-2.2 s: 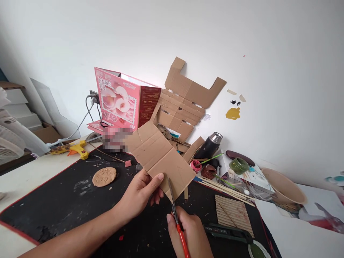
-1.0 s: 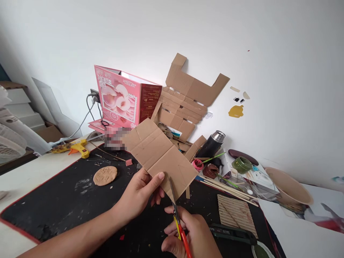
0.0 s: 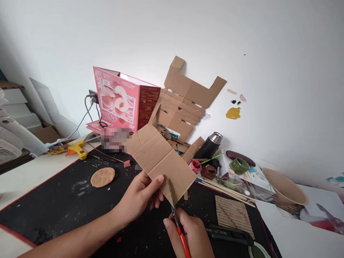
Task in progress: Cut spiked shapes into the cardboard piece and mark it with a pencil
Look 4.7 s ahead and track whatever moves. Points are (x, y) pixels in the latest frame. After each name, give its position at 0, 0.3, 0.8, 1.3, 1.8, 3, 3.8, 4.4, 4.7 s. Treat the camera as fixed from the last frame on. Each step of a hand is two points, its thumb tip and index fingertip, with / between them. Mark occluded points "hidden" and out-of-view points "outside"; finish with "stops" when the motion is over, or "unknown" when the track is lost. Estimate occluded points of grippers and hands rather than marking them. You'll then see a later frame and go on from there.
rectangular brown cardboard piece: (161, 163) (160, 163) (160, 162) (160, 162) (160, 162) (157, 158) (162, 162) (173, 174) (176, 172)
scissors with red and yellow handles: (176, 216) (175, 216) (175, 217) (175, 217) (175, 217) (172, 215) (200, 202) (197, 205) (195, 207)
left hand: (166, 175)/(160, 182) (166, 175)/(160, 182) (167, 174)/(159, 182) (166, 174)/(160, 181) (166, 174)/(160, 181) (160, 166)/(154, 172) (162, 167)/(157, 171) (170, 178)/(168, 181) (171, 176)/(168, 185)
right hand: (165, 217)/(169, 232) (167, 215)/(172, 232) (166, 214)/(169, 231) (169, 214)/(170, 231) (169, 215)/(169, 230) (165, 220)/(167, 230) (197, 191)/(185, 197) (186, 195)/(184, 208) (185, 197)/(183, 209)

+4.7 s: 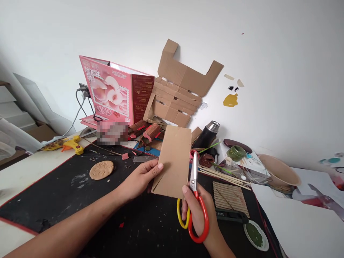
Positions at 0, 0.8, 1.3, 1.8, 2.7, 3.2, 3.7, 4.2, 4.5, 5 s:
rectangular brown cardboard piece: (174, 161) (156, 130) (160, 131) (160, 132) (168, 138) stops
scissors with red and yellow handles: (193, 192) (190, 193) (173, 200) stops
left hand: (167, 164)/(165, 173) (154, 148)/(151, 157) (153, 149)/(150, 156) (154, 149)/(150, 157) (159, 156)/(155, 160) (158, 156)/(155, 160) (158, 157)/(156, 160) (158, 157)/(155, 160) (158, 157)/(156, 161) (159, 158)/(158, 162)
right hand: (182, 184)/(182, 195) (181, 187)/(174, 191) (162, 225)/(160, 196) (167, 219)/(160, 197) (164, 211)/(161, 201) (165, 212)/(161, 201) (165, 213)/(161, 202) (165, 213)/(161, 202) (166, 213)/(161, 201) (163, 206)/(162, 202)

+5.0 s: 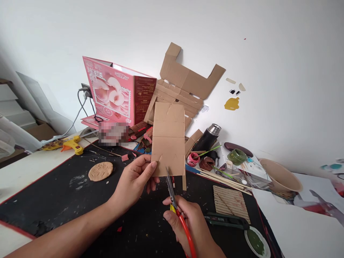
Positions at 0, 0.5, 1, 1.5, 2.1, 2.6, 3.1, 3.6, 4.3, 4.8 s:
right hand: (163, 210)/(161, 206) (165, 206)/(166, 215) (168, 202)/(174, 216) (168, 203)/(175, 216) (167, 204)/(172, 218) (157, 219)/(164, 207) (157, 229)/(163, 203) (165, 204)/(169, 215) (168, 202)/(172, 216) (162, 214)/(164, 205)

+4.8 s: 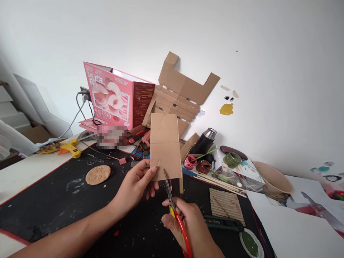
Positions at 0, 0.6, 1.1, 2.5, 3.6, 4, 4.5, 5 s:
rectangular brown cardboard piece: (166, 146) (168, 149) (169, 149) (163, 150) (167, 156) stops
right hand: (159, 217)/(161, 208) (162, 210)/(162, 212) (165, 204)/(167, 219) (156, 223)/(160, 212) (157, 221)/(161, 213) (162, 210)/(169, 224) (165, 208)/(172, 223) (163, 210)/(166, 222)

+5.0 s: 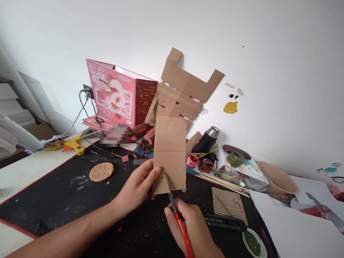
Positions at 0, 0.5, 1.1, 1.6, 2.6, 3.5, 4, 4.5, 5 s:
rectangular brown cardboard piece: (170, 154) (170, 156) (173, 159) (172, 160) (172, 160) (166, 159) (140, 138) (157, 150) (165, 162)
scissors with red and yellow handles: (173, 205) (173, 207) (176, 209) (176, 208) (174, 208) (169, 209) (173, 207) (191, 197) (191, 199)
left hand: (165, 166)/(166, 167) (164, 168)/(168, 167) (166, 171)/(171, 171) (168, 170)/(171, 172) (168, 170)/(170, 172) (164, 164)/(166, 163) (141, 144)/(143, 143) (161, 161)/(158, 159) (170, 174)/(169, 170)
right hand: (166, 208)/(169, 220) (159, 224)/(162, 212) (166, 208)/(168, 219) (166, 204)/(168, 220) (167, 205)/(169, 220) (162, 211)/(160, 217) (161, 208)/(161, 217) (183, 190)/(175, 195) (181, 189)/(179, 203)

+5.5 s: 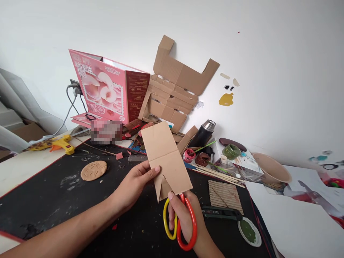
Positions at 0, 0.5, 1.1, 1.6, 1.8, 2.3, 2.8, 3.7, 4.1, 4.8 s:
rectangular brown cardboard piece: (166, 159) (163, 160) (166, 177) (141, 140) (138, 139) (135, 138) (135, 138) (153, 149) (154, 153) (154, 152)
scissors with red and yellow handles: (180, 196) (191, 185) (188, 192) (172, 199) (167, 201) (168, 201) (167, 201) (168, 200) stops
left hand: (163, 167)/(165, 166) (160, 163)/(164, 162) (162, 168)/(165, 172) (145, 148)/(140, 151) (143, 147)/(138, 150) (140, 145)/(136, 148) (141, 144)/(138, 148) (157, 157)/(152, 160) (159, 161)/(152, 166) (160, 163)/(153, 167)
right hand: (168, 190)/(167, 203) (188, 178)/(180, 190) (179, 184)/(177, 194) (166, 201)/(158, 200) (161, 222)/(153, 201) (159, 210)/(155, 203) (160, 209)/(154, 203) (158, 207)/(156, 201) (158, 205)/(156, 202) (158, 199)/(161, 212)

